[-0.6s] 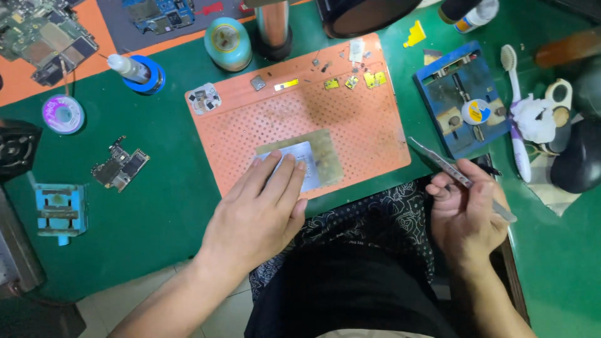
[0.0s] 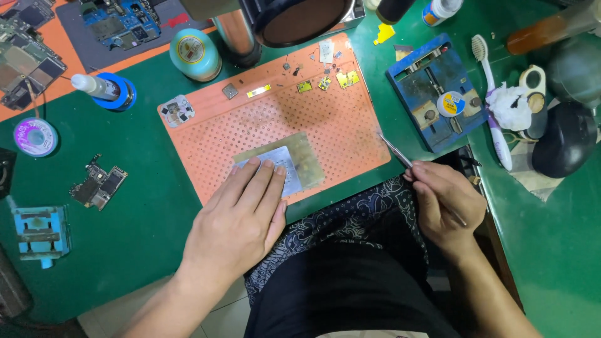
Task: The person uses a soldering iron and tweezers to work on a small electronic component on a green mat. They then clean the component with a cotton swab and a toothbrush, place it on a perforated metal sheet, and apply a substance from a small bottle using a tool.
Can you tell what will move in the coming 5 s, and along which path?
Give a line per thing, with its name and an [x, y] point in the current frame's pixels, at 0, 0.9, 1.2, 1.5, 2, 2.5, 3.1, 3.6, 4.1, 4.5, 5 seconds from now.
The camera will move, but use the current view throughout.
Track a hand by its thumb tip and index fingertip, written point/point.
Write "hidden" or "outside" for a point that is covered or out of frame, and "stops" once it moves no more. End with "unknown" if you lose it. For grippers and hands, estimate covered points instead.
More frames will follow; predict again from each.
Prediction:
metal tweezers: [421, 177] [421, 175] [451, 167] [436, 158] [424, 163] [415, 157] [432, 166] [423, 160] [436, 168] [418, 184] [367, 161]
crumpled white tissue: [510, 107] [510, 107] [510, 107] [510, 107] [510, 107] [510, 107] [510, 107] [510, 107] [510, 107] [510, 107] [469, 122]
left hand: [285, 202]/[281, 172] [283, 203]/[281, 171] [283, 205]/[281, 171] [283, 201]/[281, 172] [285, 199]/[283, 170] [286, 196]/[285, 169] [281, 202]/[281, 172] [281, 202]/[282, 172] [282, 200]/[281, 171] [275, 204]/[272, 173] [271, 205]/[265, 172]
right hand: [427, 179]/[420, 168] [416, 198]/[408, 194] [464, 190]/[469, 158] [459, 211]/[443, 175] [424, 170]/[417, 150] [420, 164]/[409, 147] [433, 172]/[435, 145] [423, 168]/[420, 152] [437, 173]/[432, 157] [432, 203]/[419, 175] [363, 170]/[349, 155]

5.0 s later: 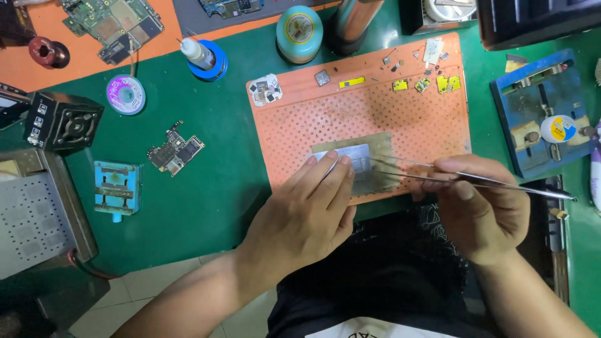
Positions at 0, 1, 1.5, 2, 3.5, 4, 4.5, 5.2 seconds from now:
metal tweezers: [472, 180] [525, 211] [376, 207] [376, 195] hidden [457, 170] [441, 165] [443, 165]
crumpled white tissue: [581, 155] [476, 175] [343, 174] [337, 178] outside hidden hidden hidden
left hand: [351, 206]/[351, 171] [350, 217]/[350, 183] [341, 218]/[347, 179] [338, 216]/[342, 180] [344, 213]/[349, 189] [346, 204]/[349, 186] [335, 194]/[345, 182] [341, 190]/[347, 180]
right hand: [466, 189]/[449, 169] [510, 179]/[521, 161] [361, 193]/[355, 178] [355, 179]/[350, 167] unknown

